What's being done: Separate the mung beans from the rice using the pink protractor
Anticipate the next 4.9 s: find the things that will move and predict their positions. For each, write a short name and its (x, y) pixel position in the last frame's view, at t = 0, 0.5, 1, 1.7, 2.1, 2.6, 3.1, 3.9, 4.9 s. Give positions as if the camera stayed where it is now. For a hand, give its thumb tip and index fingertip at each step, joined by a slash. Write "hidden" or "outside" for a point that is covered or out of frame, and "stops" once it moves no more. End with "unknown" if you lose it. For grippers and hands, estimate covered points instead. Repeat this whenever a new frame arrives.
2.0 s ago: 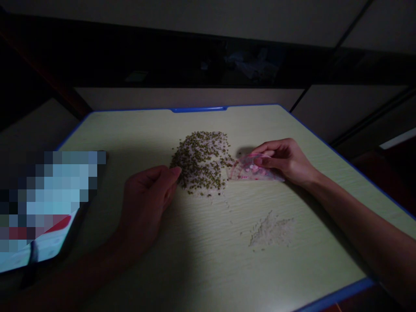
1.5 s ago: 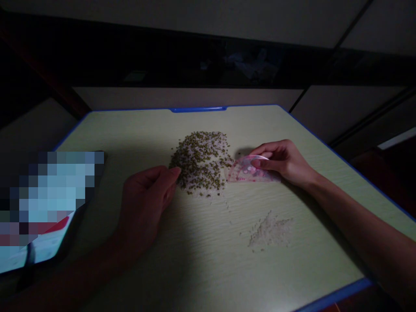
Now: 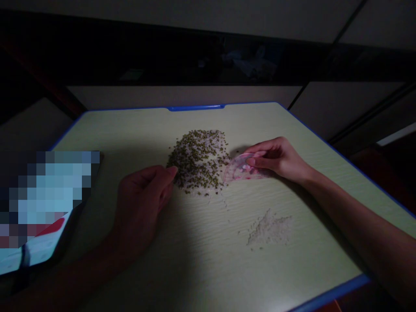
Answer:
pink protractor: (246, 168) (251, 178) (248, 176) (250, 175) (255, 171) (245, 171) (242, 165) (247, 176) (247, 180)
right hand: (246, 165)/(240, 159) (251, 173)/(244, 167) (249, 171)/(243, 164) (251, 172)/(247, 166) (253, 166)/(249, 161) (246, 167)/(241, 162) (240, 162)/(235, 157) (248, 170)/(242, 164) (248, 174)/(241, 168)

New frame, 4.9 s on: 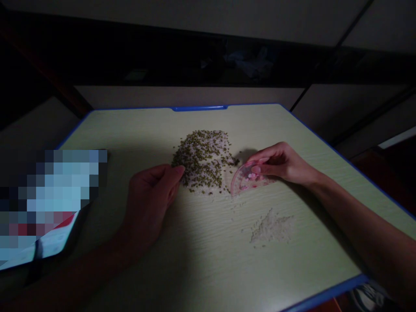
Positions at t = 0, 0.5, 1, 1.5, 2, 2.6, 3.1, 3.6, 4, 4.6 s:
pink protractor: (250, 179) (251, 174) (248, 173) (242, 174) (245, 173) (247, 169) (244, 174) (242, 171) (239, 169) (240, 173)
right hand: (251, 174)/(244, 168) (250, 170)/(244, 165) (249, 169)/(245, 162) (247, 170)/(242, 163) (247, 168)/(243, 162) (247, 165)/(242, 158) (246, 170)/(242, 162) (244, 164)/(238, 160) (241, 165)/(234, 160) (244, 166)/(239, 162)

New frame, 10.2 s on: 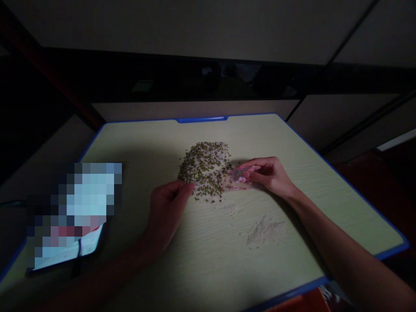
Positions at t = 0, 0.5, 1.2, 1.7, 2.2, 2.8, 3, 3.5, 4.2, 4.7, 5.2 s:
pink protractor: (239, 179) (238, 180) (237, 185) (236, 186) (236, 192) (232, 196) (235, 189) (240, 179) (240, 180) stops
right hand: (241, 175)/(236, 172) (241, 175)/(235, 172) (239, 180)/(234, 175) (238, 183)/(232, 177) (240, 186)/(233, 180) (237, 190)/(230, 184) (238, 184)/(232, 179) (242, 178)/(236, 173) (244, 179)/(238, 172) (244, 180)/(238, 173) (240, 178)/(235, 173)

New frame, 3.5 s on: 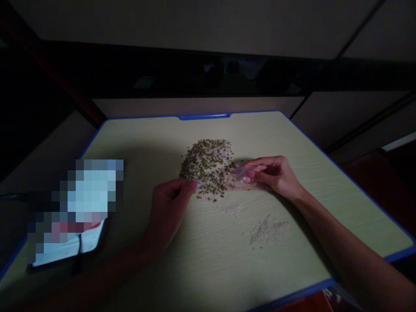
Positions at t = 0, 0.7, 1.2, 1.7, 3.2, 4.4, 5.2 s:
pink protractor: (243, 178) (243, 179) (242, 181) (240, 179) (236, 181) (233, 182) (231, 179)
right hand: (245, 176)/(239, 172) (247, 177)/(241, 171) (247, 178)/(241, 171) (243, 176)/(238, 171) (240, 176)/(235, 173) (237, 180)/(231, 175) (236, 176)/(230, 171)

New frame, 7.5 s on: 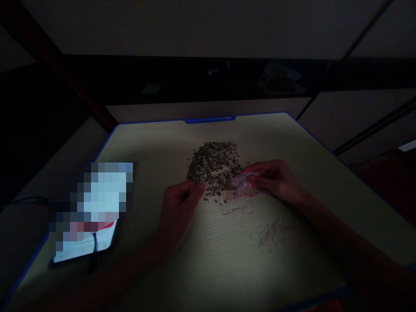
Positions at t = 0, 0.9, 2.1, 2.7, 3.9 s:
pink protractor: (242, 186) (243, 184) (239, 183) (238, 183) (233, 184)
right hand: (243, 181)/(238, 177) (243, 180)/(239, 176) (241, 179)/(236, 175) (241, 180)/(236, 176) (236, 182)/(229, 176)

